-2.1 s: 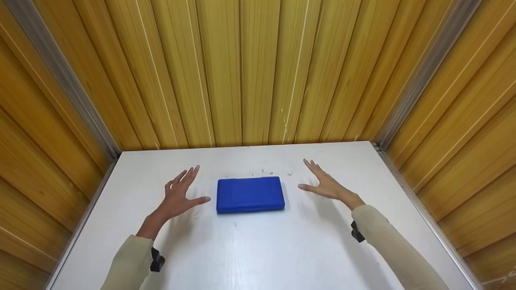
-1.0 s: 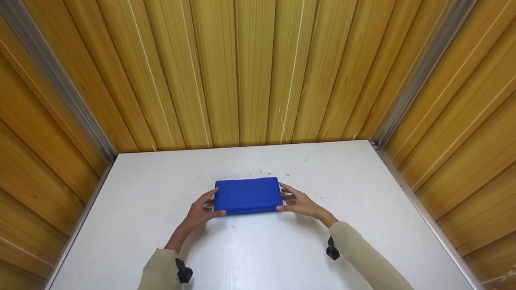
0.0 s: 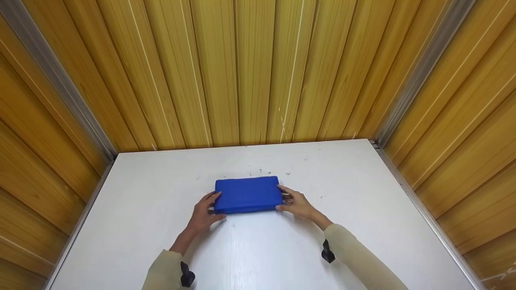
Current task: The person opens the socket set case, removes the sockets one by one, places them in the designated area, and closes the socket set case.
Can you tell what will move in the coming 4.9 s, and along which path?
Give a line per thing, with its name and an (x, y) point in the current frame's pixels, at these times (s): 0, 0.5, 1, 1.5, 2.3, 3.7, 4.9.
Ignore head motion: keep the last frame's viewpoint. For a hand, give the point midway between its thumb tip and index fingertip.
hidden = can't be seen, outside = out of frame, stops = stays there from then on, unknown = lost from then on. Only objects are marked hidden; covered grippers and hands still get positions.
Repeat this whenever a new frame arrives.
right hand: (281, 199) (279, 203) (279, 200) (280, 194) (274, 188) (255, 199) (279, 205)

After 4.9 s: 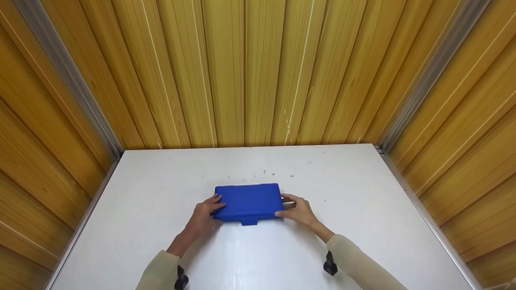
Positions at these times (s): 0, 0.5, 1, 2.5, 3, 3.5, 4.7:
blue plastic socket set case: (248, 202) (248, 203) (249, 203) (248, 207) (248, 208) (247, 209) (240, 213)
small metal bit socket: hidden hidden hidden (218, 179) (218, 183) (218, 186) (211, 188)
small metal bit socket: hidden hidden hidden (224, 178) (224, 183) (223, 186) (218, 188)
small metal bit socket: hidden hidden hidden (231, 178) (231, 183) (230, 186) (224, 188)
small metal bit socket: hidden hidden hidden (237, 177) (237, 183) (236, 186) (230, 188)
left hand: (227, 216) (224, 208) (226, 211) (222, 214) (223, 217) (222, 219) (212, 223)
right hand: (282, 207) (284, 209) (285, 207) (280, 191) (282, 203) (281, 206) (272, 204)

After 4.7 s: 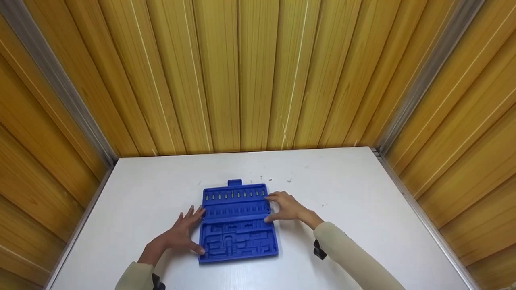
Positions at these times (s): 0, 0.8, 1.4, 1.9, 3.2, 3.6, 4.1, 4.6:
small metal bit socket: (207, 197) (207, 195) (207, 194) (207, 194) (231, 193) (252, 194) (271, 194) (279, 199)
right hand: (270, 211) (213, 197) (211, 197) (210, 199) (234, 194) (254, 197) (273, 197) (282, 202)

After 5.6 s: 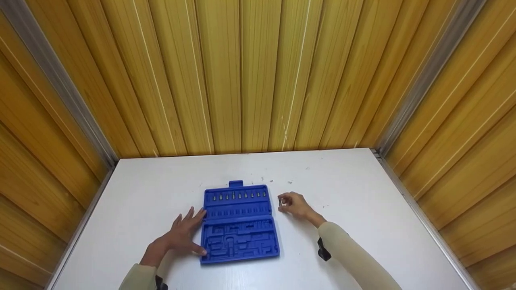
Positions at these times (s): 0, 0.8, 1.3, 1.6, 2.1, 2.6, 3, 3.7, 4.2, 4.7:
small metal bit socket: (214, 197) (214, 197) (214, 197) (214, 197) (215, 196) (215, 194) (214, 195) (224, 197) (252, 194) (268, 190)
right hand: (284, 206) (263, 195) (234, 197) (223, 196) (219, 198) (219, 198) (216, 201) (228, 201) (255, 191) (270, 192)

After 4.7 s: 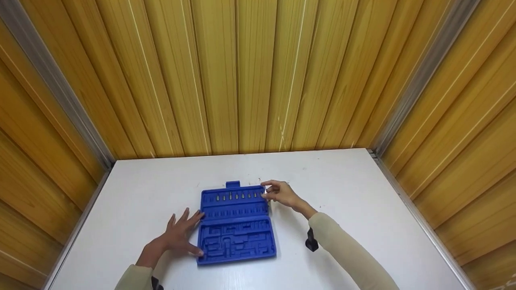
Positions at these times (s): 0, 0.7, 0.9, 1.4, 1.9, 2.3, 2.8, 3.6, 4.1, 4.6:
small metal bit socket: (265, 191) (277, 200) stops
right hand: (267, 193) (279, 203) (279, 204) (280, 204) (280, 200) (265, 198) (236, 197) (222, 199) stops

